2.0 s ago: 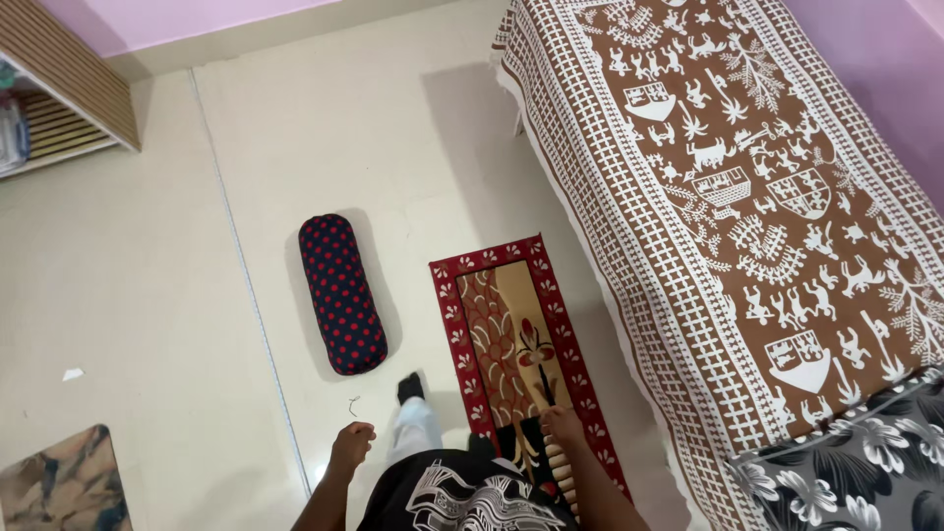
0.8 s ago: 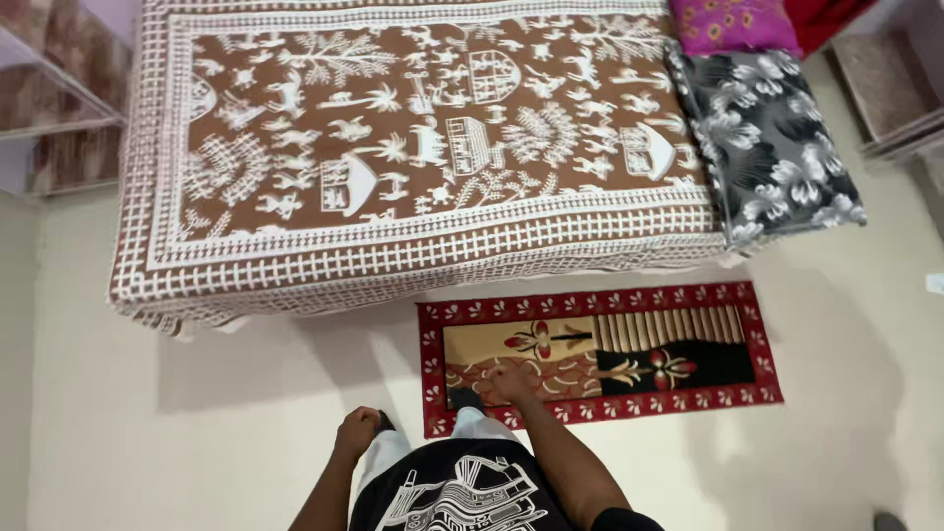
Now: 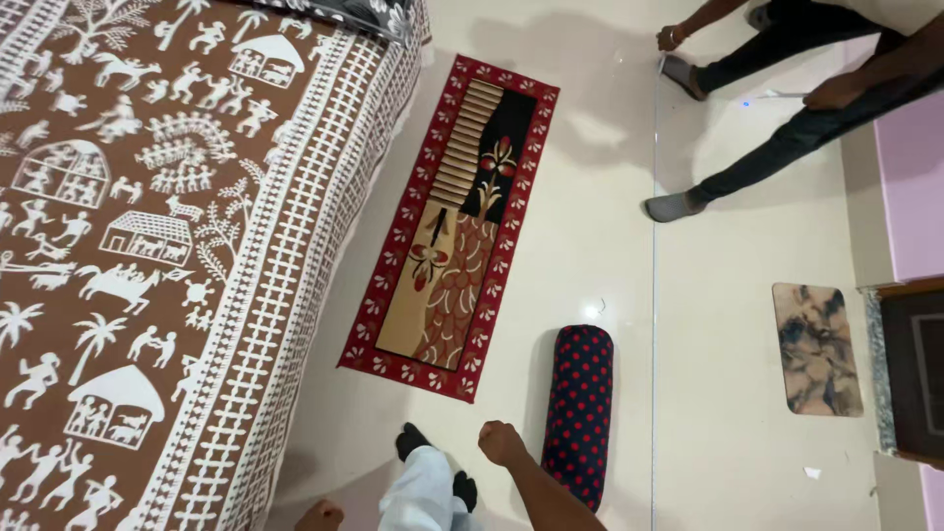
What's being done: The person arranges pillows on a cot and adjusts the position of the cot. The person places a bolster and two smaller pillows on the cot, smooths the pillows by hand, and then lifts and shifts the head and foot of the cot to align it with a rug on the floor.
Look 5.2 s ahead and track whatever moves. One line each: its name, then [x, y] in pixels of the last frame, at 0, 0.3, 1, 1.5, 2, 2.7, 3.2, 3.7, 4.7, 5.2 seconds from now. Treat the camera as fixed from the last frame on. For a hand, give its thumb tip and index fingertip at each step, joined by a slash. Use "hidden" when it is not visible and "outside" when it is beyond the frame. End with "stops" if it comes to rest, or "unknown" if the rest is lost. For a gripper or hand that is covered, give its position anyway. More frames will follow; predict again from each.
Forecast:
red-bordered patterned rug: [454, 217] [454, 217] [438, 320] [440, 314] [434, 328] [439, 324] [439, 318] [464, 257] stops
left hand: [364, 481]/[347, 496] [366, 513]/[356, 514] [372, 429]/[375, 404] [367, 437]/[372, 412] [372, 430]/[378, 397] [365, 435]/[379, 406] [366, 433]/[379, 403] [372, 466]/[371, 457] [425, 444]/[421, 448] [473, 414]/[468, 421]
right hand: [479, 430]/[480, 435] [475, 504]/[468, 505] [449, 440]/[450, 432] [456, 442]/[459, 434] [455, 456]/[460, 430] [452, 454]/[456, 433] [450, 454]/[455, 430] [440, 484]/[447, 467] [515, 496]/[518, 503] [558, 464]/[561, 470]

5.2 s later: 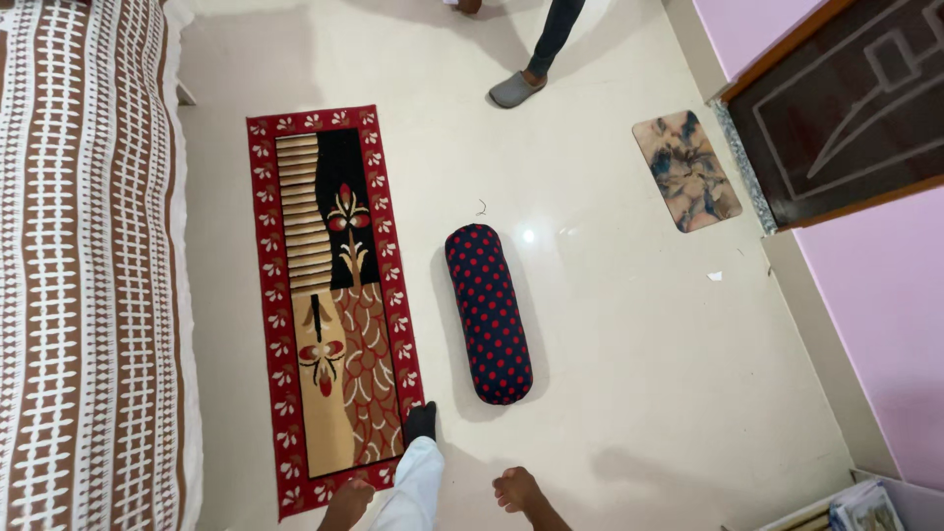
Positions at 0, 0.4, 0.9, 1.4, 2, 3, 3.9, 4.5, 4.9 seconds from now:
navy bolster with red polka dots: [488, 313] [488, 313] [486, 304] [485, 326] [436, 410] [143, 317] outside outside outside
left hand: [379, 479]/[380, 487] [459, 406]/[456, 410] [491, 395]/[473, 377] [487, 402]/[465, 404] [400, 421]/[424, 435] [32, 334]/[101, 319] outside outside outside
right hand: [490, 480]/[495, 485] [515, 402]/[517, 408] [516, 379]/[528, 373] [500, 397]/[504, 397] [472, 446]/[489, 438] [154, 362]/[168, 277] [10, 308]/[21, 305] [72, 142]/[83, 150] outside

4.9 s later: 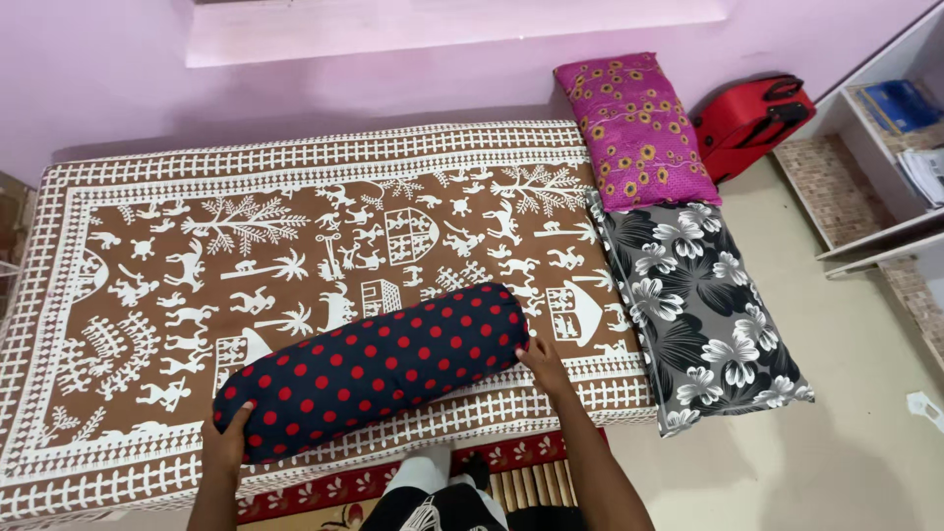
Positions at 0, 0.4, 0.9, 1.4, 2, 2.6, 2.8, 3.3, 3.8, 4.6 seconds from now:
navy bolster with red polka dots: [372, 370] [368, 362] [363, 340] [386, 300] [487, 148] [489, 139] stops
left hand: [251, 402]/[223, 403] [252, 367]/[216, 382] [213, 362]/[220, 371] [264, 318]/[262, 340] [386, 137]/[363, 133] [410, 122]/[393, 87] [447, 145]/[437, 113] [437, 129]/[429, 108] [430, 341]/[426, 334] [446, 386]/[442, 399]
right hand: [519, 353]/[535, 346] [492, 314]/[508, 303] [481, 275]/[500, 282] [501, 234]/[513, 239] [566, 140]/[586, 119] [564, 136]/[587, 106] [547, 148]/[562, 113] [567, 159]/[578, 134] [560, 296]/[563, 292] [597, 401]/[592, 401]

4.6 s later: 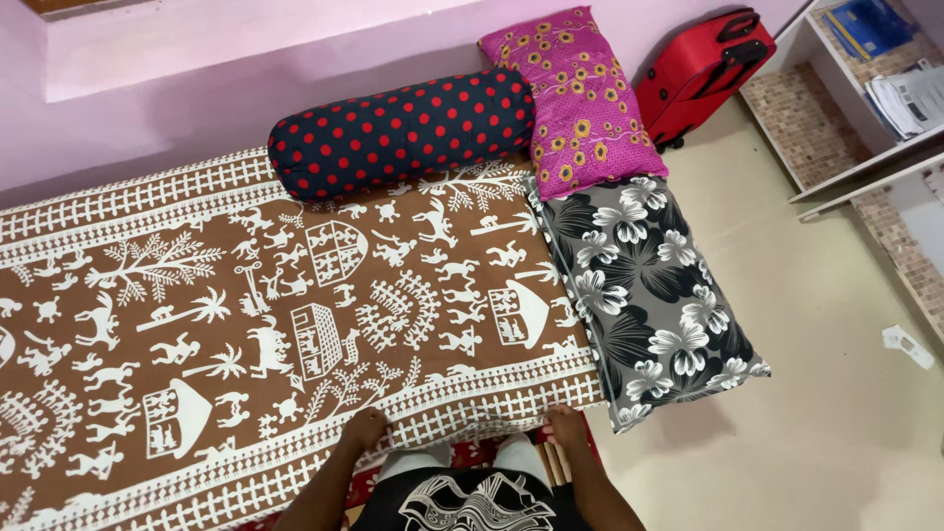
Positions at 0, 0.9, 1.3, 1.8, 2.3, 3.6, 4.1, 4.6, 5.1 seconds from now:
black and grey floral pillow: [646, 295] [646, 295] [631, 291] [619, 288] [622, 289] [618, 296] [615, 300] [616, 290] [616, 290]
left hand: [387, 409]/[385, 422] [458, 456]/[452, 465] [494, 437]/[489, 448] [644, 333]/[614, 318] [636, 317]/[611, 304] [716, 318]/[696, 336] [702, 320]/[687, 349] [688, 343]/[680, 355] [556, 401]/[553, 403]
right hand: [544, 405]/[540, 404] [673, 390]/[661, 384] [652, 377]/[642, 385] [685, 371]/[685, 376] [705, 371]/[691, 375] [750, 158]/[746, 164] [657, 138]/[654, 142] [614, 150]/[616, 152] [564, 192]/[580, 191]

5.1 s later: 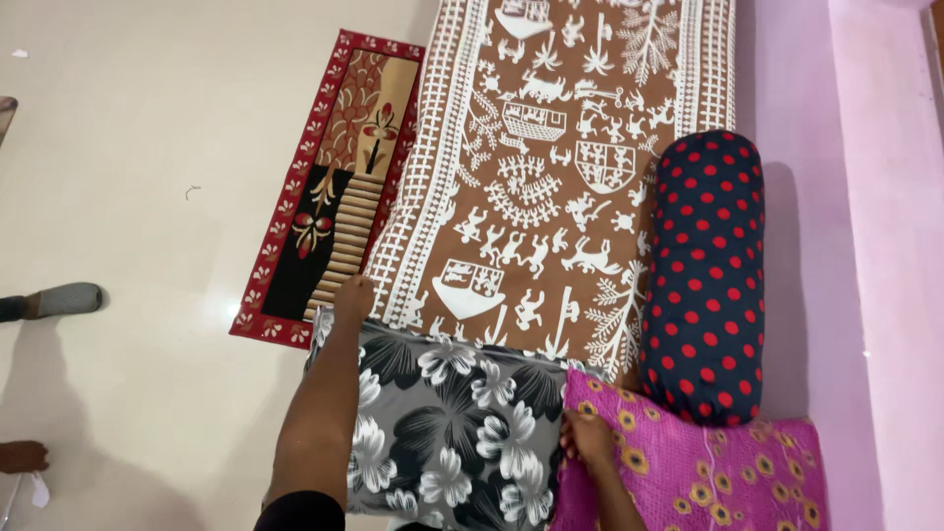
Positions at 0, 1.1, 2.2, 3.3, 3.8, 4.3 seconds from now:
black and grey floral pillow: [440, 431] [440, 431] [435, 431] [427, 416] stops
pink pillow with yellow flowers: [690, 465] [690, 465] [690, 465] [681, 468] [676, 466] [720, 516]
left hand: [371, 274]/[371, 276] [368, 248]/[363, 257] [354, 339]/[341, 321] [602, 500]/[566, 454] [596, 499]/[561, 450] [567, 485]/[564, 465]
right hand: [568, 407]/[562, 428] [406, 263]/[411, 236] [462, 354]/[471, 356] [777, 505]/[798, 504] outside outside

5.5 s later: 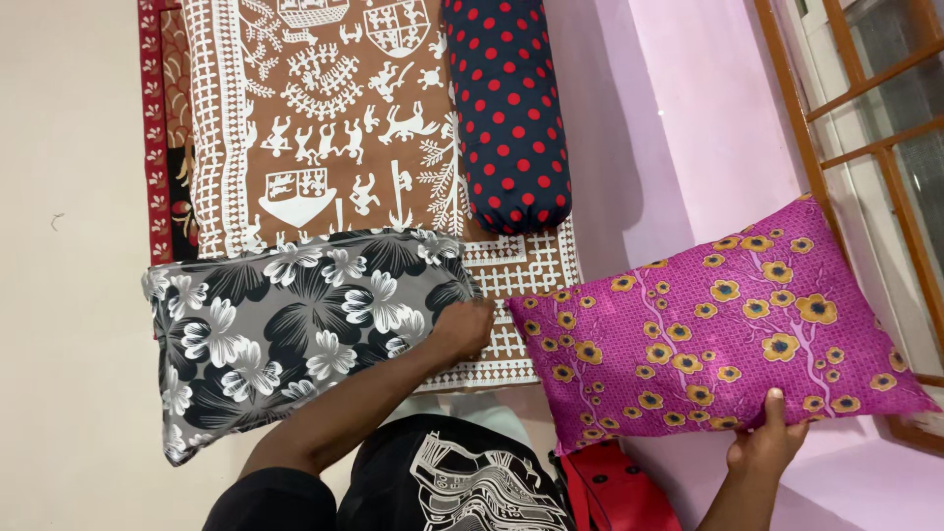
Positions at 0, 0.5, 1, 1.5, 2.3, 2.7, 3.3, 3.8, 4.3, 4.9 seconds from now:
black and grey floral pillow: [310, 327] [329, 327] [332, 327] [243, 327] [243, 327] [256, 307] [316, 310] [219, 287] [26, 226] [26, 226]
pink pillow with yellow flowers: [708, 336] [707, 329] [709, 278] [470, 205] [329, 139] [324, 142] [324, 142] [324, 142] [332, 136] [387, 252]
left hand: [488, 321]/[484, 318] [467, 341]/[475, 311] [336, 323]/[334, 316] [364, 342]/[378, 320] [263, 249]/[242, 231] [207, 334]/[212, 351] [256, 333]/[260, 350] [240, 328]/[228, 331] [272, 227]/[249, 223] [315, 358]/[298, 330]
right hand: [771, 395]/[799, 386] [776, 387]/[790, 374] [791, 330]/[822, 286] [511, 127]/[501, 121] [353, 219]/[363, 192] [447, 286]/[454, 295] [509, 291]/[516, 299] [503, 286]/[512, 284] [347, 205]/[360, 207] [443, 294]/[459, 274]

